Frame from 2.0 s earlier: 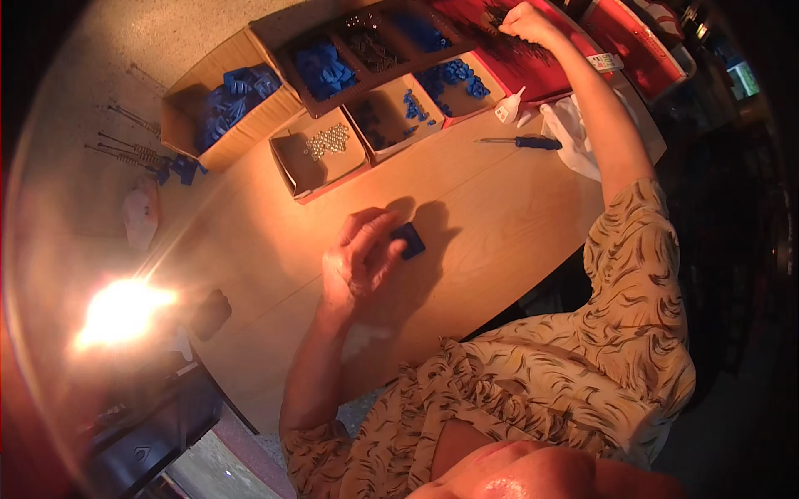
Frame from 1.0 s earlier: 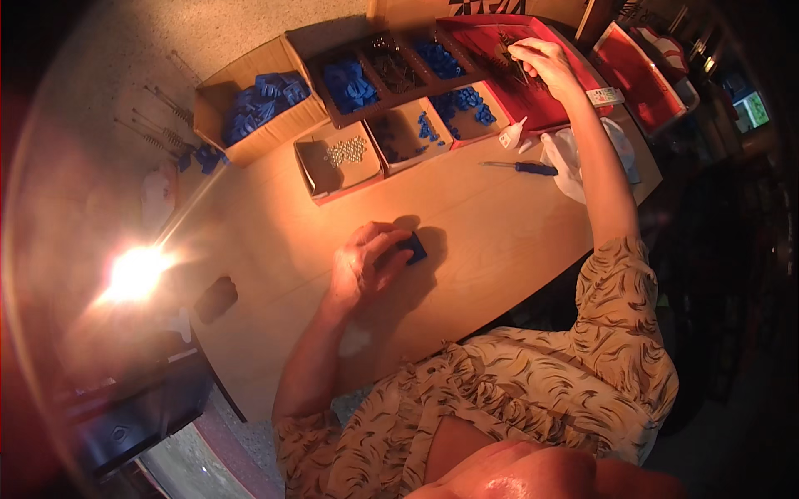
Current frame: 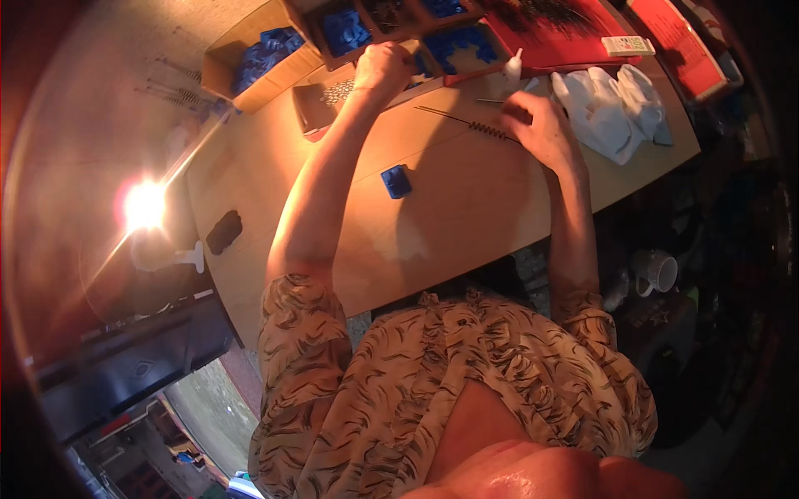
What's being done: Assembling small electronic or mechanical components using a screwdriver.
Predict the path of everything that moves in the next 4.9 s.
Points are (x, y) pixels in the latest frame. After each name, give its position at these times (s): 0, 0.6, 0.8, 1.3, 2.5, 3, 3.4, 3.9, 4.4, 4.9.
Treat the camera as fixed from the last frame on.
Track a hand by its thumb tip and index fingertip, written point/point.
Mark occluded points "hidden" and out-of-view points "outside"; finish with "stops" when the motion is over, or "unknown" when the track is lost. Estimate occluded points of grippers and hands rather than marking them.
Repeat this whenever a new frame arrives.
white glue bottle: (513, 67) (518, 72) (527, 79) (469, 83) (349, 78) (349, 80) (351, 80) (346, 82) (339, 85) (339, 86)
tiny blue plastic cap: hidden hidden hidden (385, 119) (339, 118) (343, 119) stops
left hand: (415, 65)/(412, 61) (418, 67)/(416, 60) (412, 71)/(411, 70) (371, 122)/(384, 120) (325, 118)/(343, 123) (330, 119)/(347, 123) (332, 120)/(349, 124) stops
right hand: (504, 125)/(507, 112) (512, 72)/(526, 67) (512, 77)/(525, 64) (479, 94)/(479, 72) (370, 54)/(360, 68) (368, 57)/(361, 67) (370, 59)/(364, 61) (361, 65)/(361, 64) (355, 70)/(357, 70) (354, 73)/(357, 71)

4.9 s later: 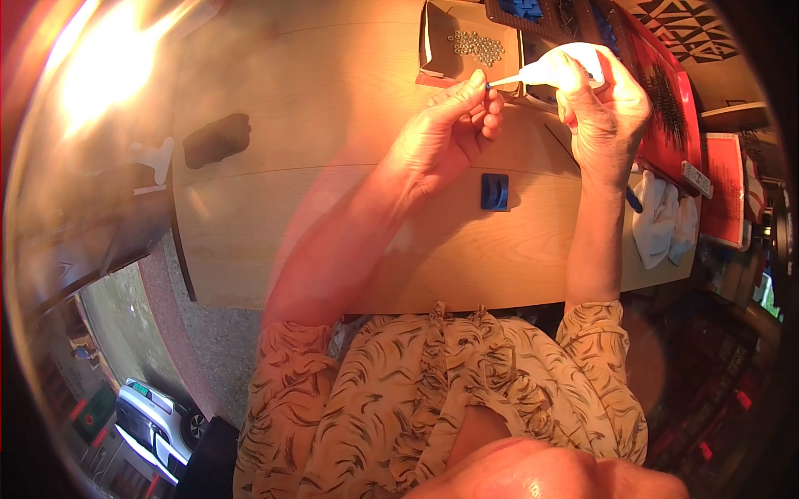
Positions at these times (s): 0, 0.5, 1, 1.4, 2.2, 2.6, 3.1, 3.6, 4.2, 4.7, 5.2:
white glue bottle: (558, 67) (561, 70) (563, 66) (564, 67) (564, 69) (572, 65) (573, 69) (568, 70) (571, 70) (624, 83) (669, 162)
left hand: (476, 75)/(484, 96) (480, 79)/(485, 97) (481, 79)/(487, 100) (482, 80)/(490, 98) (480, 79)/(493, 98) (481, 80)/(498, 95) (481, 84)/(496, 94) (482, 80)/(500, 93) (484, 82)/(493, 93) (478, 80)/(490, 92) (483, 94)/(493, 100)
right hand: (559, 58)/(555, 55) (556, 61)/(556, 59) (573, 57)/(561, 52) (569, 57)/(557, 53) (566, 59)/(561, 58) (590, 51)/(563, 51) (583, 57)/(567, 55) (571, 60)/(561, 57) (570, 59)/(564, 61) (645, 85)/(610, 67) (669, 176)/(662, 132)

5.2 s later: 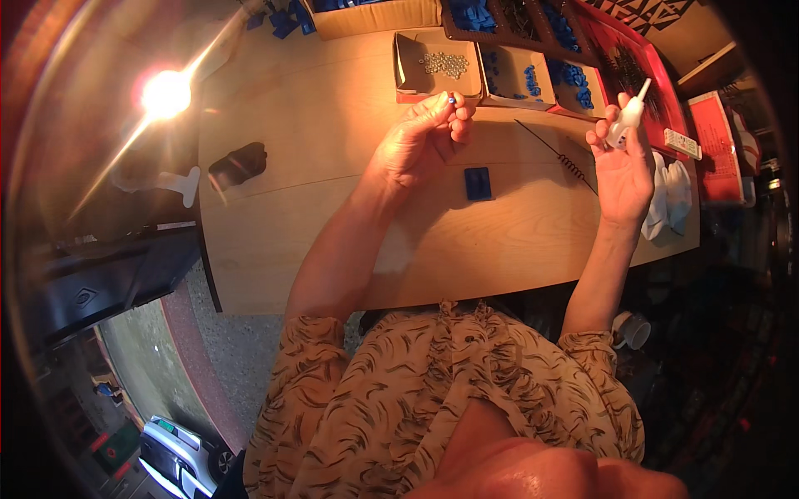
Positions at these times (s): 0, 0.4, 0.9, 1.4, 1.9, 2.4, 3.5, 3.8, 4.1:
black coiled wire antenna: (571, 166) (571, 166) (571, 166) (582, 179) (609, 130) (571, 73) (560, 72) hidden hidden
white glue bottle: (627, 119) (616, 122) (598, 125) (596, 129) (596, 129) hidden hidden hidden hidden
tiny blue plastic cap: (451, 100) (447, 97) (456, 95) (464, 99) (469, 101) (471, 103) (481, 102) hidden hidden
left hand: (446, 99)/(458, 103) (437, 91)/(450, 99) (445, 92)/(458, 99) (453, 93)/(463, 103) (459, 95)/(473, 105) (461, 100)/(474, 108) (469, 97)/(481, 109) (474, 97)/(486, 102) (468, 96)/(476, 110)
right hand: (637, 135)/(621, 97) (615, 122)/(619, 112) (590, 125)/(601, 121) (573, 191)/(572, 178) (645, 140)/(618, 120) (564, 68)/(557, 61) (537, 73)/(539, 63) (572, 62)/(551, 57) (581, 41)/(574, 38)

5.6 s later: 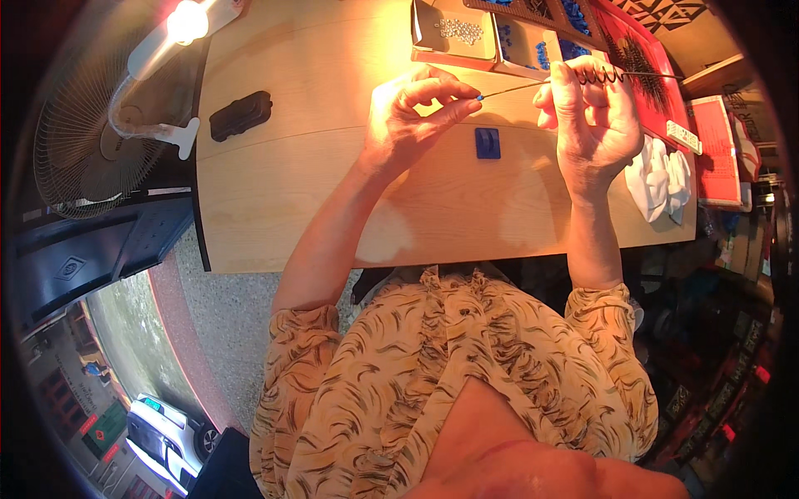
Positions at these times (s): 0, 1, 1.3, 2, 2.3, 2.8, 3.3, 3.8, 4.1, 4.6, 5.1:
black coiled wire antenna: (599, 77) (569, 60) (570, 61) (566, 57) (568, 53) (567, 56) (570, 57) (570, 54) (590, 68) (602, 123) (600, 120)
tiny blue plastic cap: (481, 97) (525, 89) (522, 90) (521, 91) (521, 89) (522, 89) (524, 91) (522, 89) (516, 89) (493, 122) (494, 125)
left hand: (476, 108)/(473, 99) (412, 76)/(405, 74) (407, 74)/(400, 75) (410, 79)/(403, 78) (406, 72)/(406, 72) (391, 62)/(400, 77) (395, 62)/(411, 78) (407, 62)/(421, 81) (433, 82)/(439, 82) (484, 133)/(480, 119) (491, 138)/(484, 127)
right hand: (549, 73)/(563, 67) (548, 63)/(558, 63) (550, 61)/(555, 63) (555, 56)/(556, 61) (550, 57)/(550, 58) (549, 59)/(553, 63) (549, 60)/(557, 69) (549, 57)/(552, 59) (567, 66)/(569, 65) (562, 113)/(572, 103) (567, 110)/(570, 102)

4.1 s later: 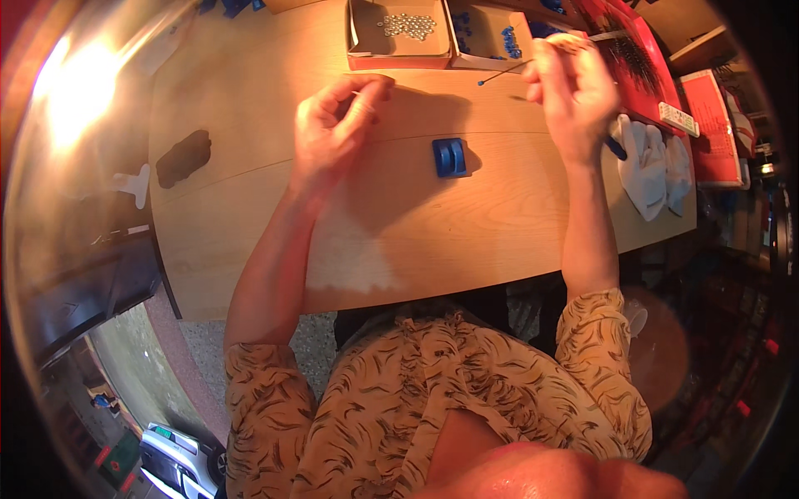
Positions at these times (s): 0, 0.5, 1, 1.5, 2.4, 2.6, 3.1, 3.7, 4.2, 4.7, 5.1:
black coiled wire antenna: (568, 47) (590, 114) (586, 111) (584, 103) (564, 42) (558, 44) (559, 42) (577, 46) (565, 97) (547, 99) (544, 103)
tiny blue plastic cap: (481, 84) (452, 128) (453, 132) (455, 133) (511, 89) (511, 93) (509, 91) (513, 89) hidden hidden hidden
left hand: (382, 89)/(390, 87) (447, 141)/(442, 125) (455, 146)/(446, 133) (448, 145)/(444, 136) (390, 105)/(388, 98) stops
right hand: (540, 48)/(542, 47) (535, 106)/(548, 92) (542, 103)/(545, 92) (541, 98)/(542, 89) (540, 46)/(546, 54) (537, 46)/(545, 57) (531, 47)/(540, 57) (561, 48)/(560, 52) (567, 99)/(553, 78) (552, 102)/(535, 83) (554, 103)/(534, 84)

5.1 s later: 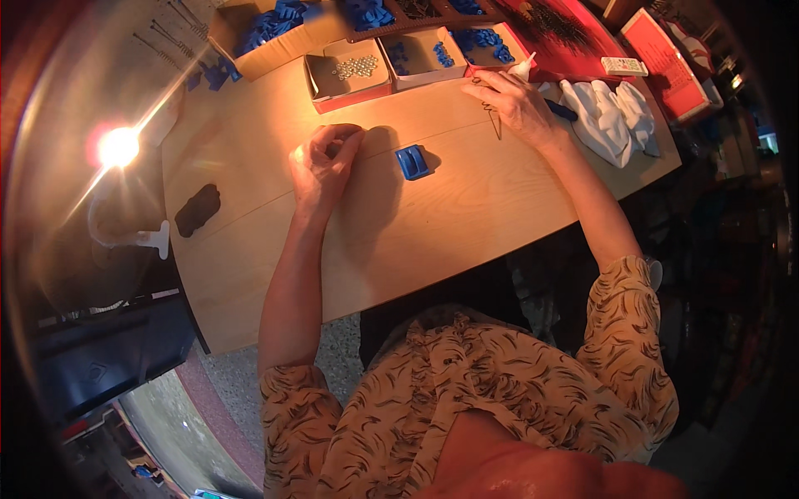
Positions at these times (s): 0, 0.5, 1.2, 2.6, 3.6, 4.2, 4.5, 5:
small oblong blue plastic piece: hidden hidden hidden hidden hidden hidden (447, 27) (424, 105)
left hand: (358, 135)/(356, 132) (358, 130)/(357, 122) (415, 177)/(407, 142) (419, 192)/(403, 147) (450, 10)/(452, 3) outside (440, 32)/(448, 29) (419, 117)/(434, 113)
right hand: (494, 94)/(470, 84) (707, 408)/(681, 423) (635, 452)/(624, 448) (432, 6)/(430, 3) (416, 128)/(417, 125) (414, 125)/(415, 124) (436, 105)/(427, 112) (443, 123)/(431, 129)

